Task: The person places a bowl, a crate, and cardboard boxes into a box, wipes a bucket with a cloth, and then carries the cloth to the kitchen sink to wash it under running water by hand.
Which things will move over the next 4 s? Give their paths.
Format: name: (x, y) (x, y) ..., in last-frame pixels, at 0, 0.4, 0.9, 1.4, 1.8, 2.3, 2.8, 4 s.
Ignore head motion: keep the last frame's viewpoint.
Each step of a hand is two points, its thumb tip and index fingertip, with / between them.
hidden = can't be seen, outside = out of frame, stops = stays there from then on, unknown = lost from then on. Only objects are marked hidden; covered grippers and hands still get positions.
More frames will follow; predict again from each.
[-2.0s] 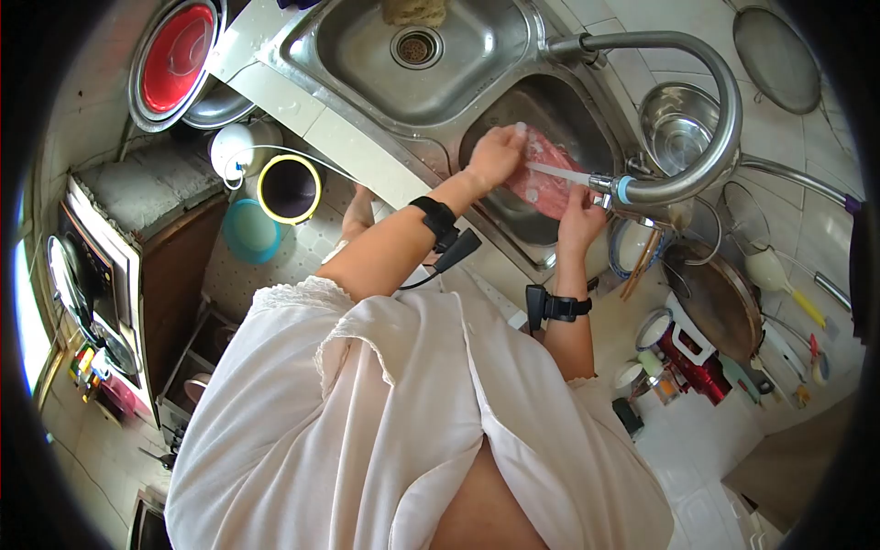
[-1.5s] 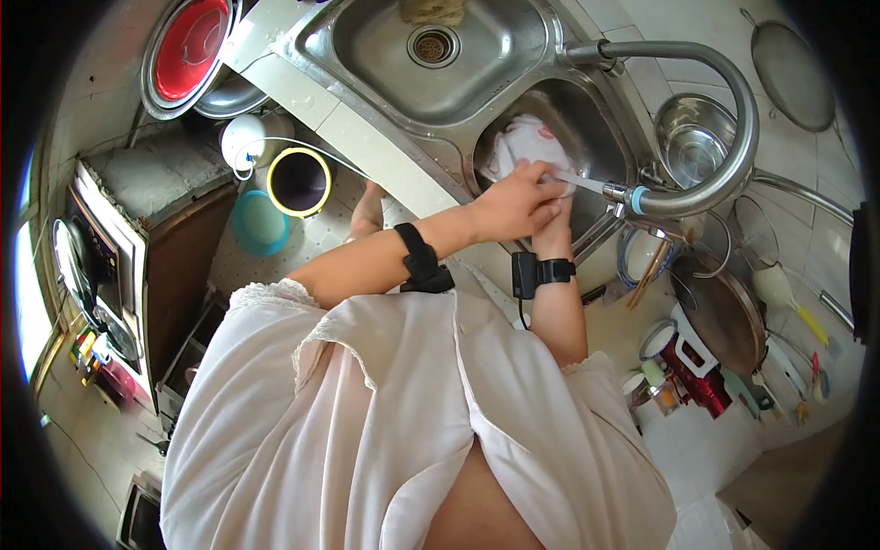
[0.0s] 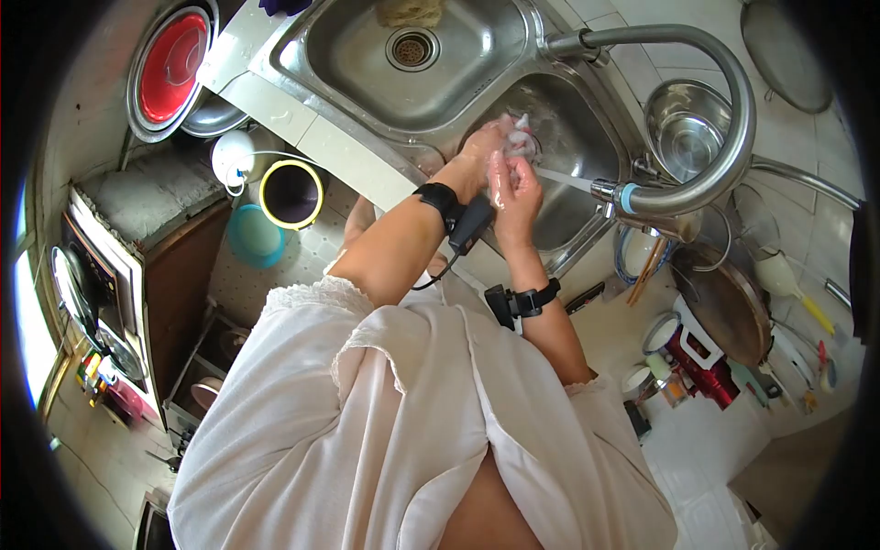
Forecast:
pink and white cloth: (518, 142) (514, 164) (528, 148) (518, 173) (516, 160) (517, 188) (512, 171) (440, 86)
curved steel faucet spout: (741, 99) (741, 99) (741, 99) (741, 99) (741, 99) (741, 99) (741, 99) outside
left hand: (508, 114)/(525, 129) (501, 144)/(516, 147) (521, 128)/(525, 126) (515, 147)/(525, 155) (515, 136)/(534, 155) (515, 163)/(523, 173) (504, 141)/(512, 148) (434, 39)/(434, 29)
right hand: (494, 156)/(496, 171) (531, 135)/(527, 145) (504, 168)/(506, 182) (538, 140)/(533, 154) (517, 146)/(522, 163) (536, 143)/(532, 162) (535, 153)/(540, 172) (523, 91)/(493, 65)

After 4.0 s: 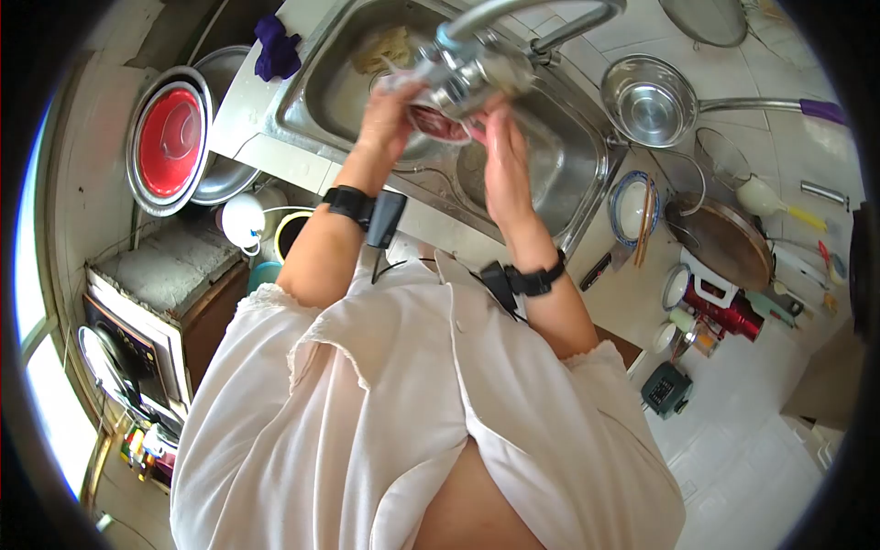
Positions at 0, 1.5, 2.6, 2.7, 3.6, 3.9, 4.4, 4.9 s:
pink and white cloth: (433, 118) (381, 80) (359, 75) (368, 74) (409, 83) (351, 96) (387, 82) (400, 88)
curved steel faucet spout: (502, 10) outside stops
left hand: (420, 81)/(416, 72) (364, 64)/(379, 68) (356, 69)/(378, 57) (348, 66)/(378, 54) (364, 63)/(366, 62) (405, 105)/(405, 85) (358, 79)/(358, 81) (408, 87)/(416, 83)
right hand: (503, 111)/(476, 96) (379, 60)/(383, 67) (390, 75)/(393, 75) (400, 74)/(406, 63) (458, 71)/(453, 67) (413, 79)/(402, 80) (398, 61)/(386, 61) (417, 64)/(416, 68)

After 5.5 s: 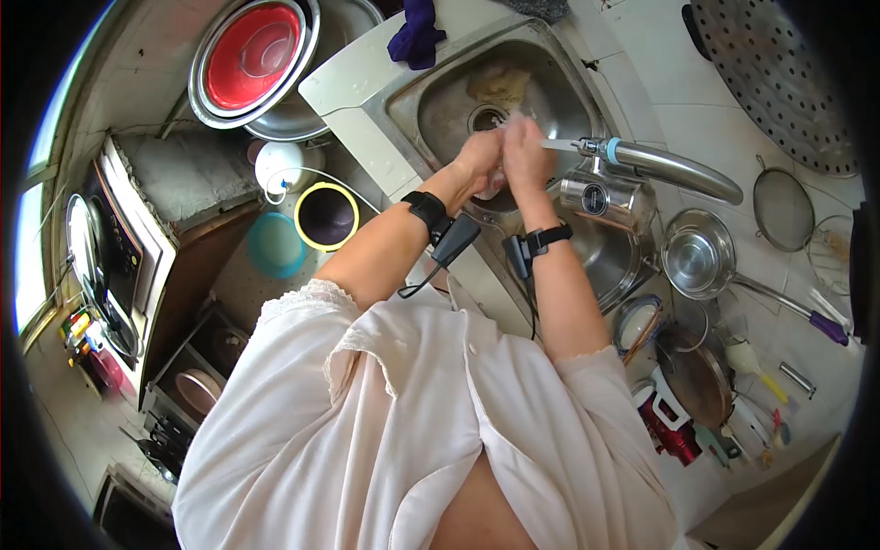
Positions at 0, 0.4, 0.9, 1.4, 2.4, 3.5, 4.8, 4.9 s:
pink and white cloth: (496, 168) (504, 161) (524, 150) (495, 152) (515, 169) (498, 141) (507, 124) (516, 135)
left hand: (510, 128)/(517, 146) (523, 131)/(516, 134) (544, 106)/(551, 98) (490, 121)/(504, 139) (502, 139)/(506, 115) (480, 158)/(498, 151) (513, 123)/(521, 140) (515, 132)/(524, 148)
right hand: (514, 117)/(514, 125) (555, 120)/(541, 124) (589, 146)/(566, 135) (500, 142)/(493, 143) (531, 145)/(517, 145) (541, 121)/(514, 115) (492, 128)/(502, 123) (522, 120)/(521, 129)

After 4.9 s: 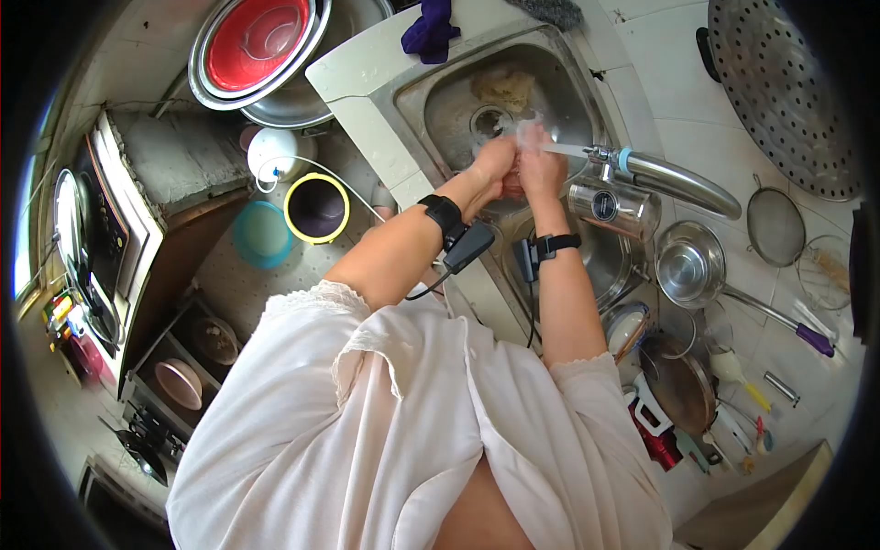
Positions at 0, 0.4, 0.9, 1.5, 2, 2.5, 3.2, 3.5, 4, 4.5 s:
pink and white cloth: (524, 137) (521, 139) (514, 135) (514, 147) (508, 133) (502, 142) (527, 167) (498, 127) (522, 140) (534, 129)
left hand: (523, 134)/(531, 151) (508, 129)/(511, 124) (515, 126)/(521, 137) (488, 112)/(493, 98) (495, 113)/(522, 113) (472, 119)/(497, 119) (526, 134)/(537, 143) (490, 101)/(511, 114) (522, 126)/(529, 134) (530, 113)/(534, 119)
right hand: (532, 123)/(528, 132) (534, 128)/(535, 128) (517, 127)/(516, 136) (583, 144)/(573, 132) (539, 178)/(523, 174) (543, 115)/(535, 111) (546, 134)/(530, 136) (491, 136)/(507, 128) (540, 124)/(529, 138) (534, 128)/(536, 122)

